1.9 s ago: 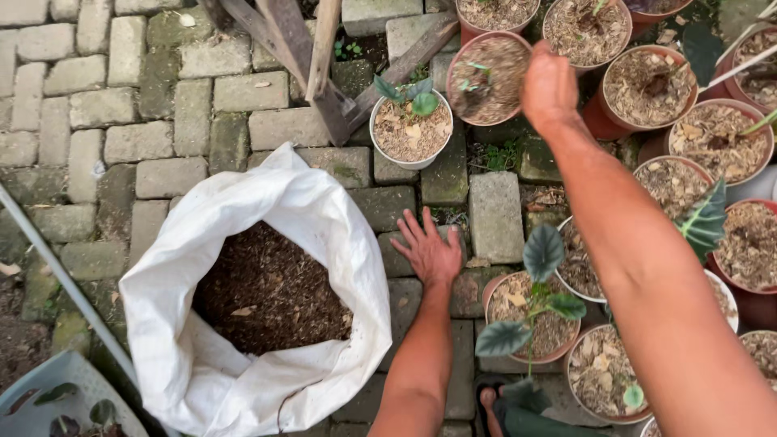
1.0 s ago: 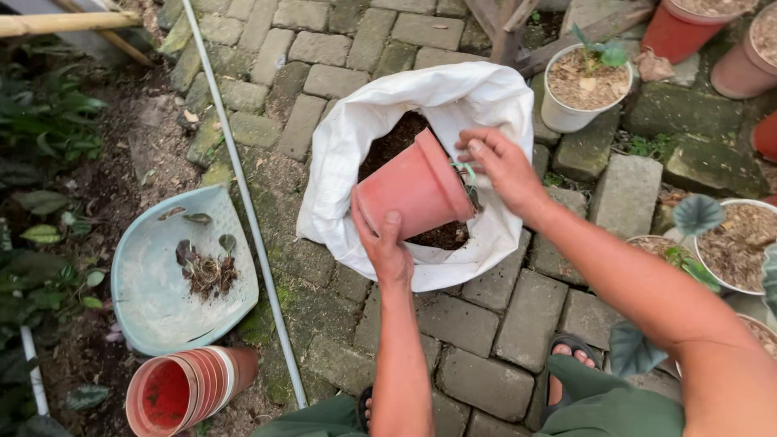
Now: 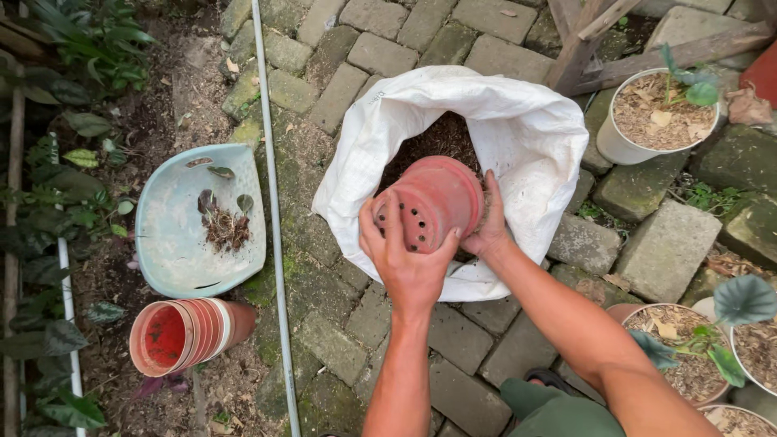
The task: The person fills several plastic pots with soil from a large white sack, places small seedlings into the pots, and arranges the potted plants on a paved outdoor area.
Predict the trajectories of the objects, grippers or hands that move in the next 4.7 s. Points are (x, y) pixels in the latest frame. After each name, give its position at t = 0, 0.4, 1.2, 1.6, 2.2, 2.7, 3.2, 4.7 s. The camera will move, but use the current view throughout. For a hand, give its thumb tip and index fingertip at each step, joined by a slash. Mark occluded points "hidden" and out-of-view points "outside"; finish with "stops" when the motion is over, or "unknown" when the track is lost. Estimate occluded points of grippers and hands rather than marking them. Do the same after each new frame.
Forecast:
red plastic pot: (432, 204) (372, 230) (377, 265) (389, 262) (404, 250) (409, 242) (406, 238) (396, 218)
green plant tie: (454, 202) (439, 206) stops
left hand: (457, 235)/(394, 190) (397, 256)/(328, 223) (310, 267)/(340, 231) (336, 275)/(361, 226) (355, 260)/(378, 216) (357, 243)/(370, 201) (341, 241)/(357, 198) (358, 207)/(356, 197)
right hand: (491, 171)/(443, 172) (444, 215)/(447, 157) (397, 261)/(388, 243) (393, 278)/(384, 260) (401, 251)/(397, 228) (393, 269)/(381, 246) (399, 250)/(387, 225) (406, 244)/(397, 225)

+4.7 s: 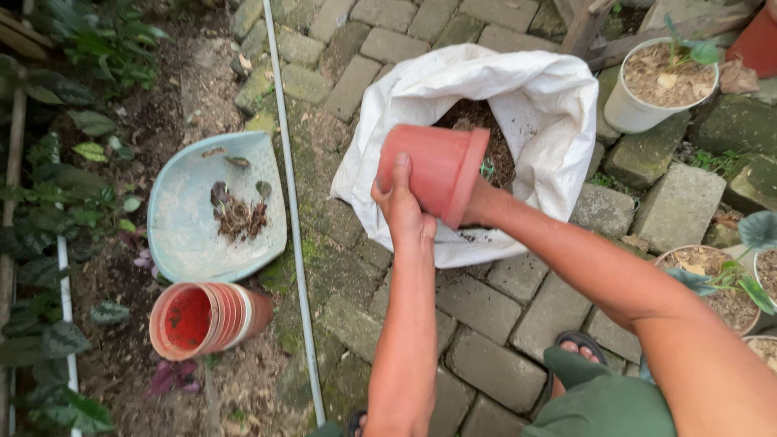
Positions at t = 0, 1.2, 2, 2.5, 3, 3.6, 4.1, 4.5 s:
red plastic pot: (433, 172) (468, 149) (166, 286) (156, 324) (179, 318) stops
green plant tie: (487, 169) (487, 169) (487, 169) (487, 169) (487, 169) (469, 154) (477, 159) (476, 154)
small root clump with soil: hidden hidden hidden hidden (464, 144) (447, 153) (445, 169) (461, 168)
left hand: (400, 158)/(392, 157) (384, 193)/(392, 171) (227, 270)/(217, 268) (204, 312)/(199, 314) (300, 258)/(266, 252) (458, 180)/(426, 134) (453, 175)/(428, 154) (453, 174)/(441, 146)
right hand: (434, 210)/(424, 192) (494, 113)/(472, 122) (472, 165)/(473, 157) (498, 160)/(514, 129) (456, 189)/(491, 127) (451, 178)/(457, 135) (465, 181)/(461, 143) (472, 163)/(463, 147)

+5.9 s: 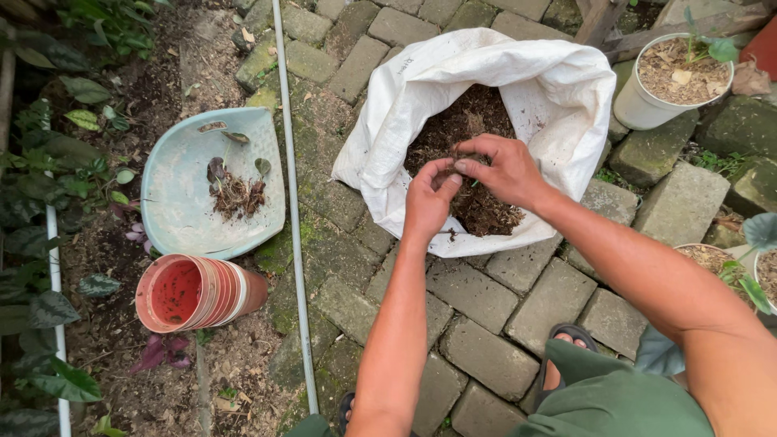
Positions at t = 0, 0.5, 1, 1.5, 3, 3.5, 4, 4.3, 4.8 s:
small root clump with soil: (452, 168) (455, 170) (456, 173) (458, 176) (466, 173) (460, 171) (446, 169) (431, 174) (432, 177)
left hand: (458, 178)/(455, 164) (464, 174)/(449, 173) (463, 171)/(443, 180) (474, 178)/(455, 183) (465, 184)/(465, 169) (463, 179)/(461, 169) (441, 172)/(439, 157) (440, 171)/(439, 164) (443, 175)/(439, 171)
right hand: (460, 169)/(458, 147) (464, 162)/(466, 154) (470, 161)/(469, 158) (467, 169)/(466, 164) (476, 165)/(475, 167) (469, 175)/(471, 168) (466, 177)/(464, 168) (473, 169)/(472, 167) (477, 188)/(472, 158)

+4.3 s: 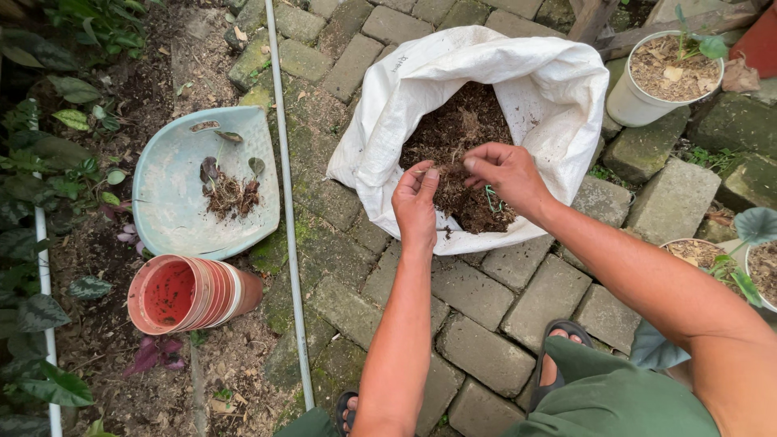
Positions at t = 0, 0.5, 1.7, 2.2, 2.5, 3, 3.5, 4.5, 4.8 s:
green plant tie: (493, 199) (493, 199) (493, 199) (493, 199) (493, 199) (493, 199) (493, 199) (493, 199) (486, 177)
small root clump with soil: (425, 172) (426, 176) (227, 200) hidden hidden hidden hidden hidden hidden
small thin twig: hidden hidden hidden hidden (421, 226) (423, 236) (391, 243) (415, 216) (417, 218)
left hand: (434, 170)/(433, 162) (437, 173)/(433, 170) (237, 196)/(218, 195) (420, 206)/(400, 192) (409, 209)/(383, 199) (426, 239)/(402, 241) (398, 233)/(401, 230) (425, 212)/(419, 199) (428, 213)/(424, 202)
right hand: (467, 167)/(466, 165) (472, 186)/(466, 156) (457, 219)/(444, 172) (442, 143)/(443, 93) (503, 167)/(452, 168) (458, 147)/(462, 74) (502, 150)/(493, 134) (501, 173)/(489, 158) (500, 168)/(490, 159)

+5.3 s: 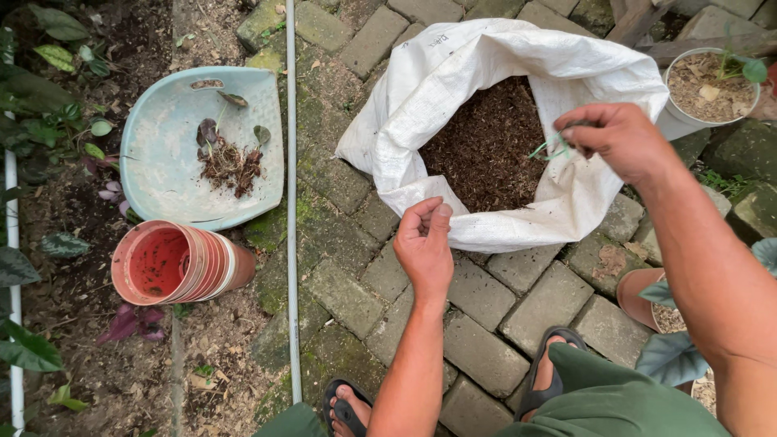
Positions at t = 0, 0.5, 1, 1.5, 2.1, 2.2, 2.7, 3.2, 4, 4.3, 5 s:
faded orange plastic pot: hidden hidden hidden outside outside outside outside outside (484, 158) (505, 166) (526, 160)
green plant tie: (551, 149) (699, 148) (656, 177) stops
small thin twig: (510, 238) (582, 266) (657, 296) hidden hidden hidden hidden hidden hidden hidden hidden
left hand: (445, 206)/(441, 201) (492, 216)/(489, 210) (641, 301)/(644, 280) (642, 299)/(644, 286) (609, 270)/(611, 261) (611, 272)/(611, 263) (602, 265)/(601, 258) (602, 252)/(603, 245) (490, 197)/(419, 150) (546, 188)/(508, 113) (562, 209)/(550, 134)
right hand: (570, 136)/(563, 127) outside outside outside outside outside outside outside (607, 116)/(553, 105) (570, 131)/(504, 122) (600, 133)/(527, 119)

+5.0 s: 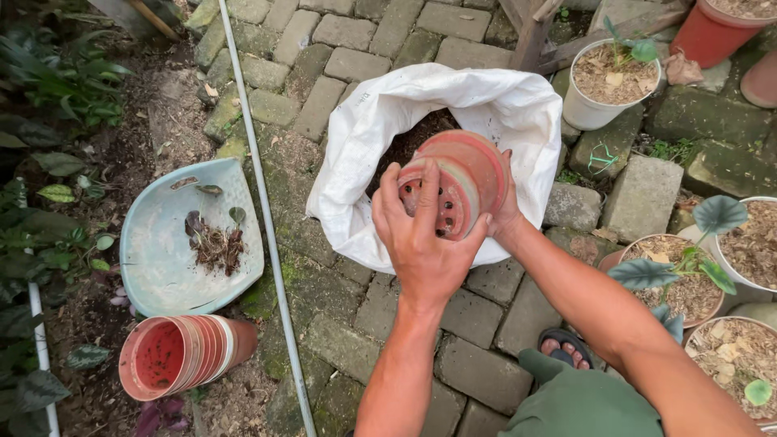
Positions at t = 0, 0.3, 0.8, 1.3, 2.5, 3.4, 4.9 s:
faded orange plastic pot: (452, 185) (454, 192) (441, 184) (361, 211) (398, 225) (398, 211) (391, 210)
left hand: (478, 225)/(433, 169) (480, 220)/(435, 167) (470, 220)/(421, 170) (375, 229)/(308, 207) (357, 238)/(352, 194) (337, 225)/(341, 187) (367, 204)/(341, 209)
right hand: (512, 144)/(448, 147) (503, 152)/(444, 158) (491, 162)/(449, 165) (440, 197)/(432, 149) (378, 253)/(365, 234) (370, 225)/(363, 200) (384, 243)/(372, 226)

